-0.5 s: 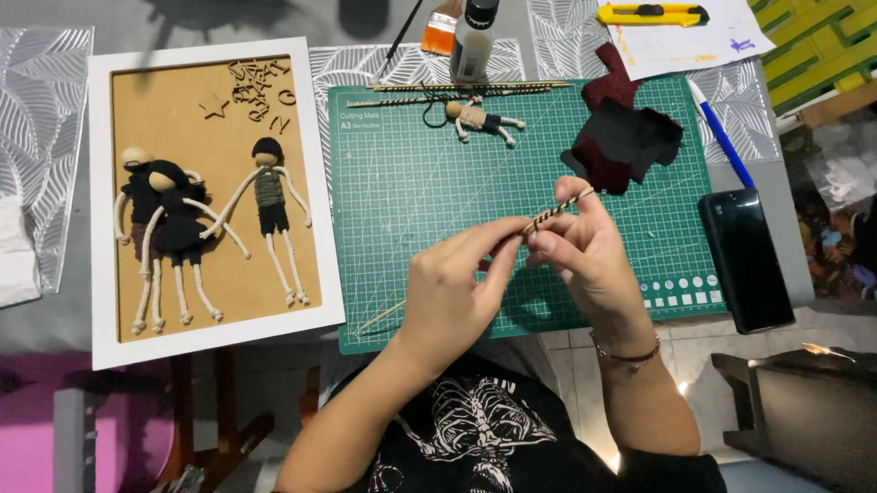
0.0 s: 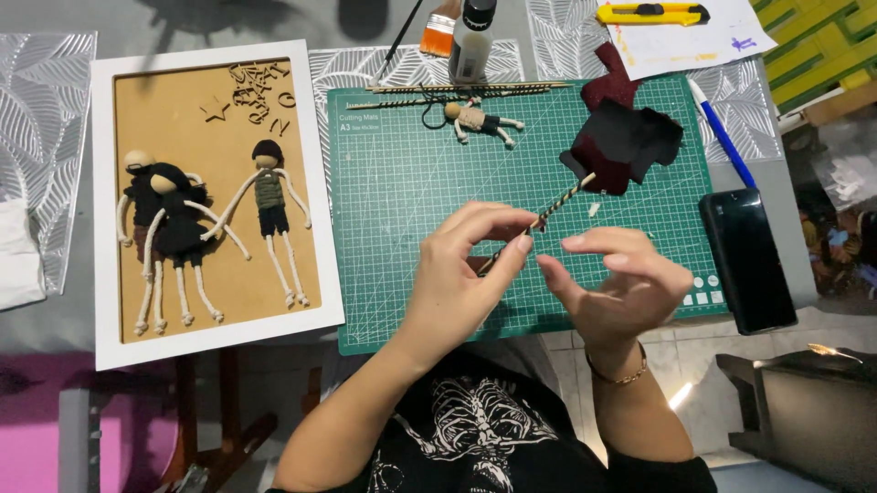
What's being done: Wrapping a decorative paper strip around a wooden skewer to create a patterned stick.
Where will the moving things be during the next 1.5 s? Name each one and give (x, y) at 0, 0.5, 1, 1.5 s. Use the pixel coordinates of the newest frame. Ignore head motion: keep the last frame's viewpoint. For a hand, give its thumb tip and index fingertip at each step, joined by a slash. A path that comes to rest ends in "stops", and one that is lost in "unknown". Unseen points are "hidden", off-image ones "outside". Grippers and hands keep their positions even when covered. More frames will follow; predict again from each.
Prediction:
wooden skewer with dark spiral wrapping: (499, 256) (510, 252) (526, 252) (524, 247)
left hand: (526, 239)/(536, 217) (534, 237)/(546, 217) (559, 221)/(559, 219) (553, 220)/(552, 222)
right hand: (538, 253)/(615, 250) (549, 230)/(622, 243) (552, 240)/(633, 268) (563, 231)/(600, 228)

